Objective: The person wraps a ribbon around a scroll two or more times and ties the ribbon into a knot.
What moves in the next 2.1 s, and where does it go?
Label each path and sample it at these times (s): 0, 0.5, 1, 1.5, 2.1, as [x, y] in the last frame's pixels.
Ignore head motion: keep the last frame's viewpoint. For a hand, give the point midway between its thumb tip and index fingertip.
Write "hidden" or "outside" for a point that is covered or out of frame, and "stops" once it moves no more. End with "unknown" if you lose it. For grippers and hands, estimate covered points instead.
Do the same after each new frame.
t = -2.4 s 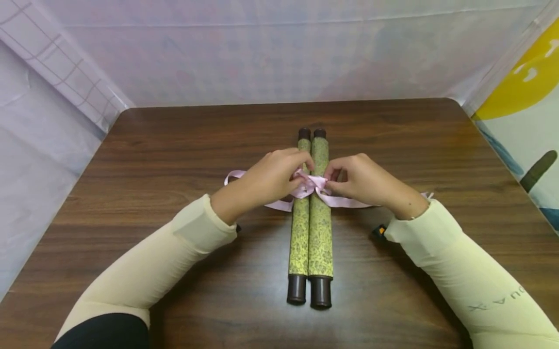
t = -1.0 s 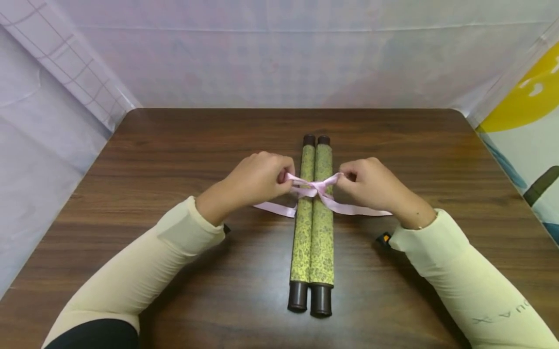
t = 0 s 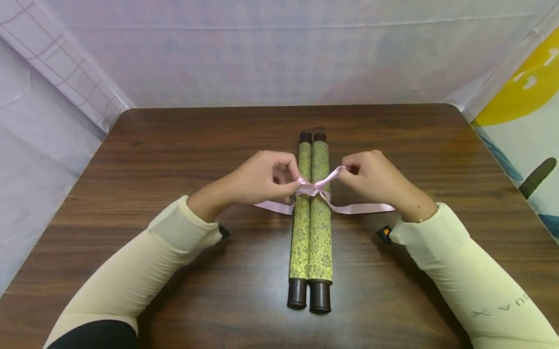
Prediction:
left hand: [296, 187] [285, 180] [269, 182] [263, 193] [265, 196]
right hand: [344, 175] [347, 174] [353, 175] [354, 185] [352, 181]

